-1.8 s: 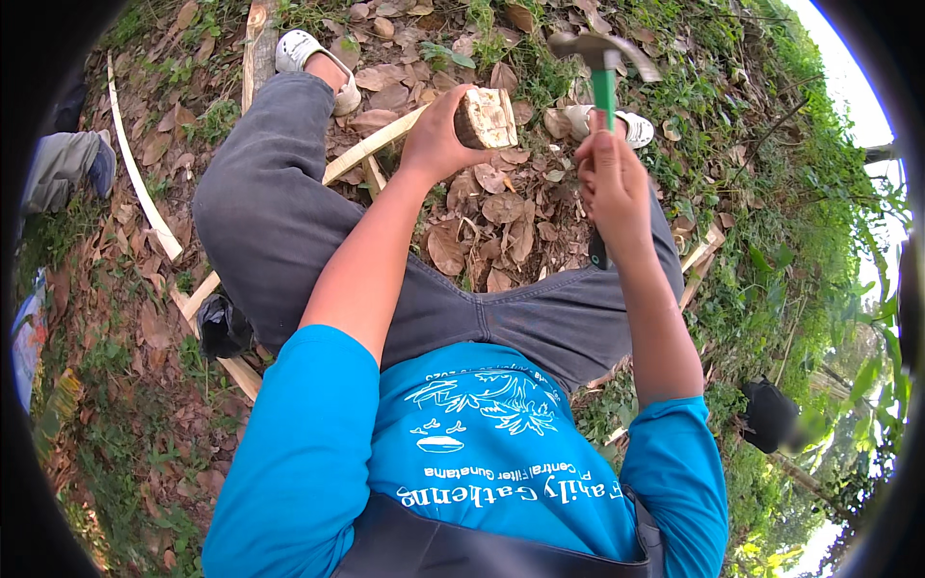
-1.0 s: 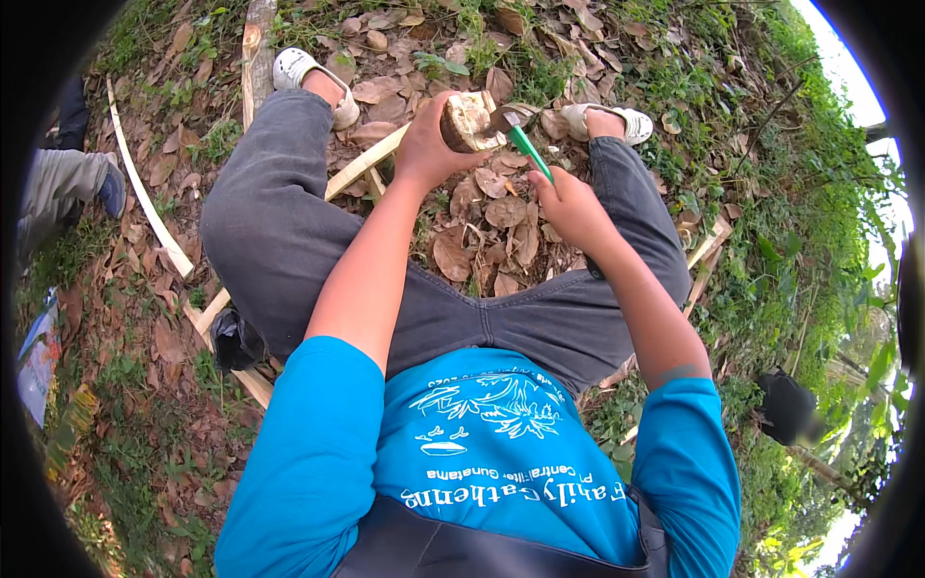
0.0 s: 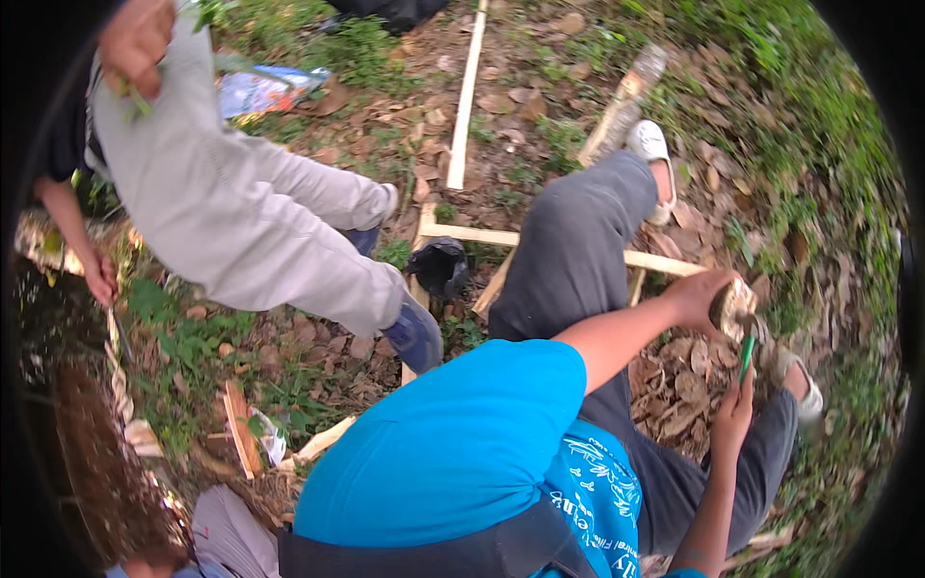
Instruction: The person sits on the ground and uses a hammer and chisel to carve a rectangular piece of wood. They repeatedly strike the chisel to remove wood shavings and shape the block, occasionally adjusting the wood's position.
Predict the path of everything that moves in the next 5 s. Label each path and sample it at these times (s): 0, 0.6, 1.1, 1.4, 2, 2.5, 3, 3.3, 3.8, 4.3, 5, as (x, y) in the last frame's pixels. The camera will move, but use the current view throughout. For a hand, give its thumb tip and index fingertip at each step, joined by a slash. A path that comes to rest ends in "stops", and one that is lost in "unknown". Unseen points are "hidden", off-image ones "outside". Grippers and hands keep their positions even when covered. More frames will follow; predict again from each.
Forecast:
green-handled claw hammer: (747, 354) (738, 341) (740, 333) (800, 332) (734, 341) (745, 343) (866, 402) (739, 332) (735, 347) (759, 383) (763, 389)
short wooden block with bark: (733, 306) (717, 291) (717, 297) (713, 288) (717, 295) (731, 300) (720, 291) (720, 295) (724, 297) (706, 290) (725, 295)
left hand: (718, 337)/(733, 276) (711, 326)/(725, 264) (708, 327)/(725, 268) (703, 321)/(725, 262) (707, 325)/(732, 271) (712, 331)/(735, 273) (707, 324)/(730, 265) (709, 325)/(732, 268) (707, 326)/(734, 274) (694, 325)/(715, 255) (713, 331)/(740, 268)
right hand: (740, 378)/(754, 354) (734, 378)/(749, 346) (732, 366)/(744, 334) (771, 365)/(793, 335) (732, 373)/(744, 346) (748, 389)/(766, 368) (842, 415)/(851, 372) (736, 360)/(739, 344) (734, 374)/(739, 354) (744, 380)/(738, 382) (747, 386)/(743, 383)

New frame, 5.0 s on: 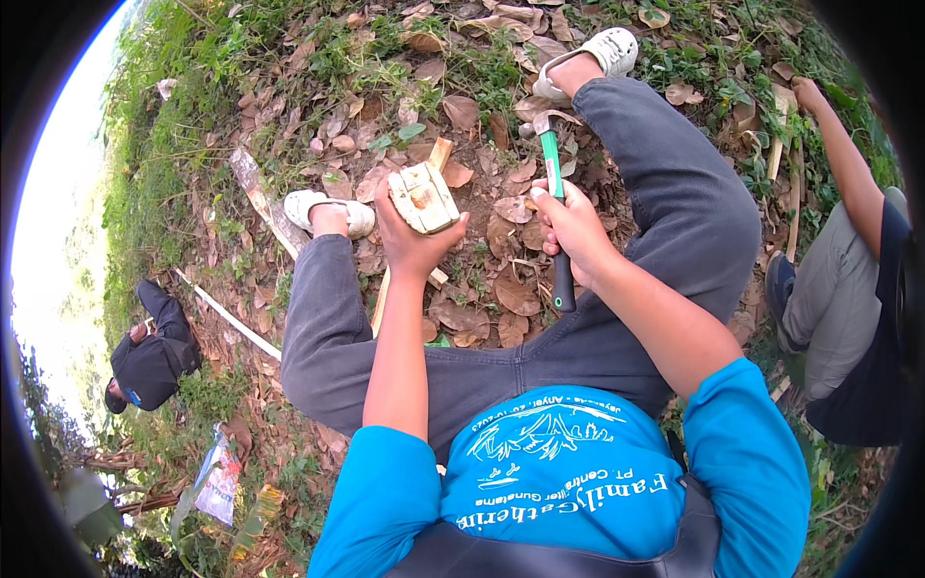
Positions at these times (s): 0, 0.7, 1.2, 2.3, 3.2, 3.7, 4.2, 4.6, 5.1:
green-handled claw hammer: (552, 163) (564, 160) (529, 206) (515, 183) (458, 156) hidden hidden hidden hidden
short wooden block with bark: (422, 199) (450, 188) (461, 193) (451, 187) (446, 182) hidden hidden hidden hidden
long curved wood strip: (380, 311) (380, 311) (380, 311) (380, 311) (344, 298) (321, 314) (322, 305) stops
left hand: (463, 218)/(394, 176) (476, 229)/(464, 180) outside (255, 372)/(251, 362) (349, 320)/(339, 319) (327, 308)/(317, 309) (399, 410)/(384, 410) (399, 394)/(396, 384) (392, 408)/(381, 404)
right hand: (535, 193)/(535, 192) (541, 189)/(541, 186) (507, 214)/(518, 232) (507, 216)/(523, 211) (480, 198)/(471, 146) (515, 180)/(511, 161) (552, 173)/(549, 164) (555, 179)/(554, 170) (561, 187)/(561, 179)

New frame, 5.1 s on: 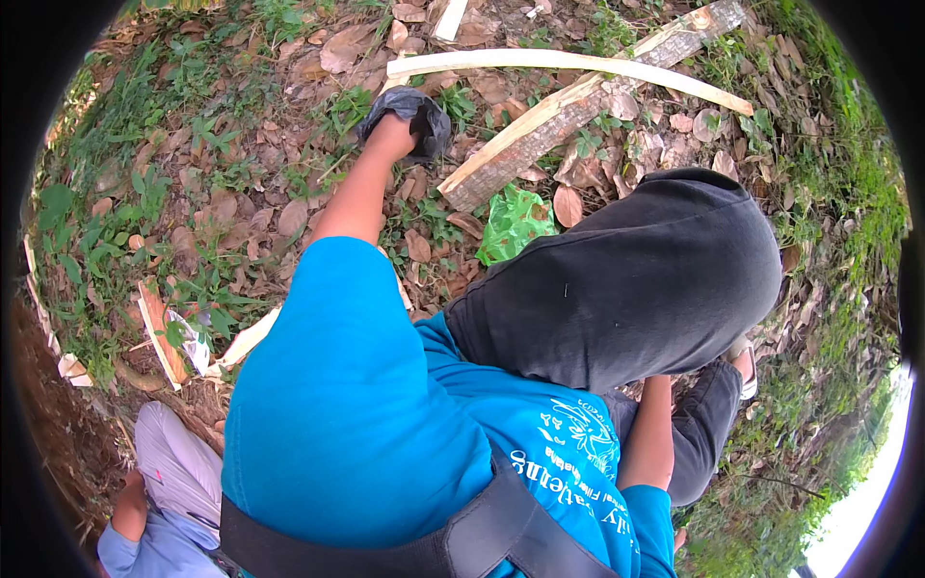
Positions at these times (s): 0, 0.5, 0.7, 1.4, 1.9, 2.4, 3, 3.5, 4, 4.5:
green-handled claw hammer: hidden hidden hidden hidden (689, 322) (714, 349) (736, 443) (726, 438) (720, 446) (715, 453)
short wooden block with bark: hidden hidden hidden hidden (702, 274) (706, 275) (706, 275) (705, 280) (687, 257) (686, 259)
small metal nail: hidden hidden hidden hidden hidden (602, 19) (733, 430) (737, 417) (732, 422) (726, 426)
left hand: (412, 136)/(410, 118) (409, 134)/(409, 112) (411, 144)/(413, 134) (417, 130)/(400, 119) (404, 125)/(388, 127) (609, 1)/outside (738, 422)/(738, 417) (672, 281)/(714, 291) (674, 254)/(701, 251) (667, 241)/(703, 242)
right hand: (667, 328)/(668, 324) (668, 326)/(670, 323) (670, 329)/(671, 326) (666, 325)/(667, 325) (674, 310)/(665, 322) (717, 329)/(706, 326) (731, 441)/(722, 442) (727, 425)/(719, 435) (726, 432)/(714, 438) (721, 437)/(708, 444)

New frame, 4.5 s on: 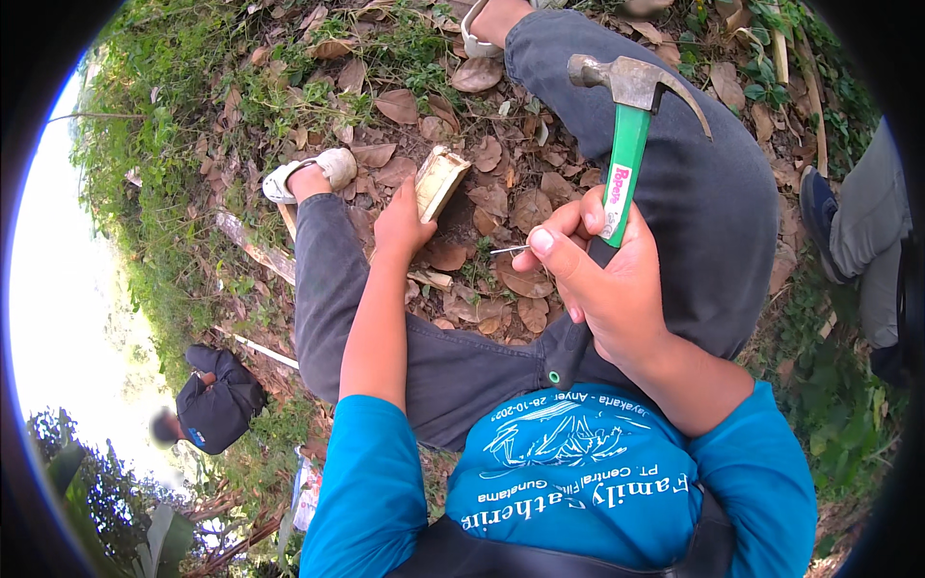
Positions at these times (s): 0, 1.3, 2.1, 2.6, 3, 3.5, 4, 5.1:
green-handled claw hammer: (624, 171) (622, 163) (566, 176) (538, 193) (563, 180) (560, 179) (549, 183) (499, 179)
short wooden block with bark: (437, 185) (403, 169) (399, 178) stops
small metal nail: (509, 250) (514, 232) (476, 237) (461, 239) hidden hidden hidden hidden
left hand: (430, 223)/(409, 173) (406, 194)/(382, 141) (511, 284)/(511, 250) (461, 243)/(463, 234) (407, 159)/(407, 157) (407, 161)/(409, 161) (410, 162)/(411, 161) (425, 153)/(421, 152)
right hand: (543, 237)/(591, 224) (543, 224)/(590, 209) (502, 251)/(543, 227) (494, 257)/(523, 245) (513, 242)/(548, 231) (512, 244)/(546, 229) (504, 247)/(537, 233) (502, 201)/(502, 180)

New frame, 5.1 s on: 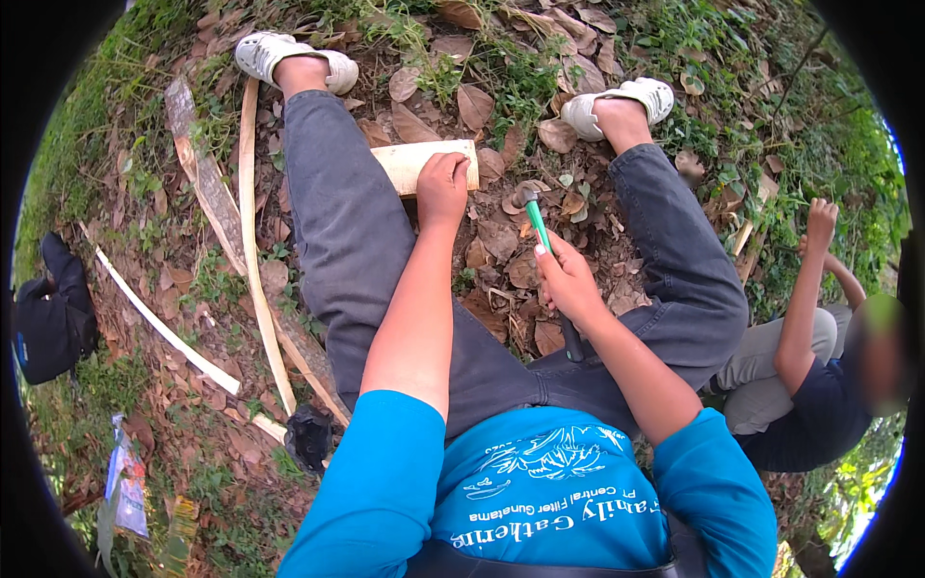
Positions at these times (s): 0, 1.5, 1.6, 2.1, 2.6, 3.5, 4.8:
green-handled claw hammer: (539, 228) (506, 182) (503, 185) (517, 156) (509, 175) (529, 170) (572, 139)
left hand: (466, 163)/(462, 160) (475, 163)/(470, 160) (473, 164)/(469, 161) (472, 168)/(467, 166) (470, 167)/(466, 165) (415, 194)/(411, 134) (411, 192)/(409, 132)
right hand: (538, 248)/(533, 229) (505, 209)/(505, 184) (504, 208)/(500, 188) (515, 185)/(508, 158) (509, 202)/(504, 177) (513, 197)/(521, 165) (546, 181)/(570, 118)

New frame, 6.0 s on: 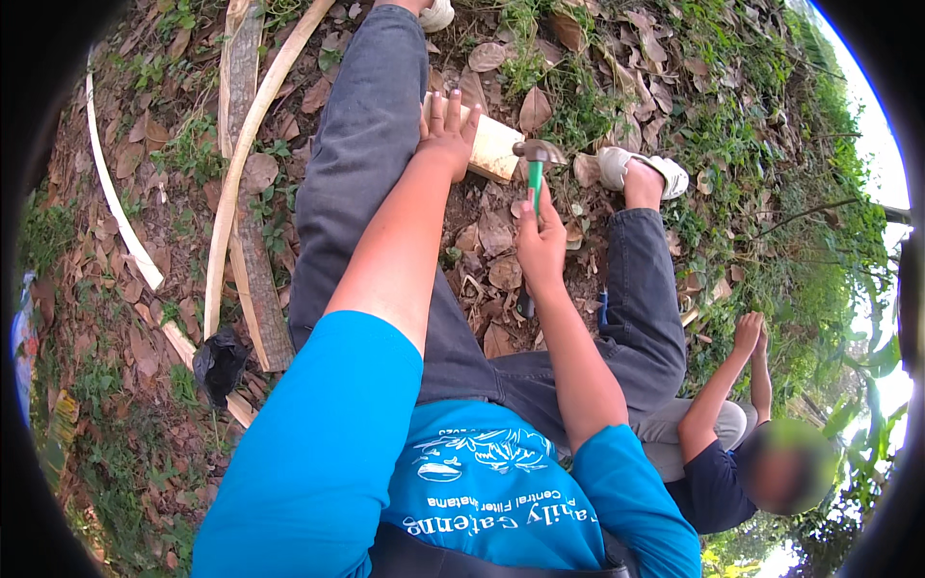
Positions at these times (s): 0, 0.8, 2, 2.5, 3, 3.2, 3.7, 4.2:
green-handled claw hammer: (535, 185) (604, 197) (597, 159) (636, 156) (639, 155) (535, 191) (590, 269) (607, 276)
short wooden block with bark: (480, 143) (480, 143) (480, 143) (480, 143) (480, 143) (480, 143) (511, 154) (624, 330)
left hand: (436, 152)/(470, 98) (438, 156)/(472, 103) (438, 157)/(473, 107) (436, 156)/(471, 104) (435, 156)/(471, 103) (445, 153)/(486, 103) (464, 161)/(495, 113) (504, 250)/(534, 186)
right hand: (532, 203)/(549, 177) (565, 208)/(588, 177) (603, 182)/(567, 201) (615, 179)/(580, 198) (606, 169)/(571, 192) (529, 188)/(525, 206) (580, 278)/(564, 291) (595, 272)/(572, 281)

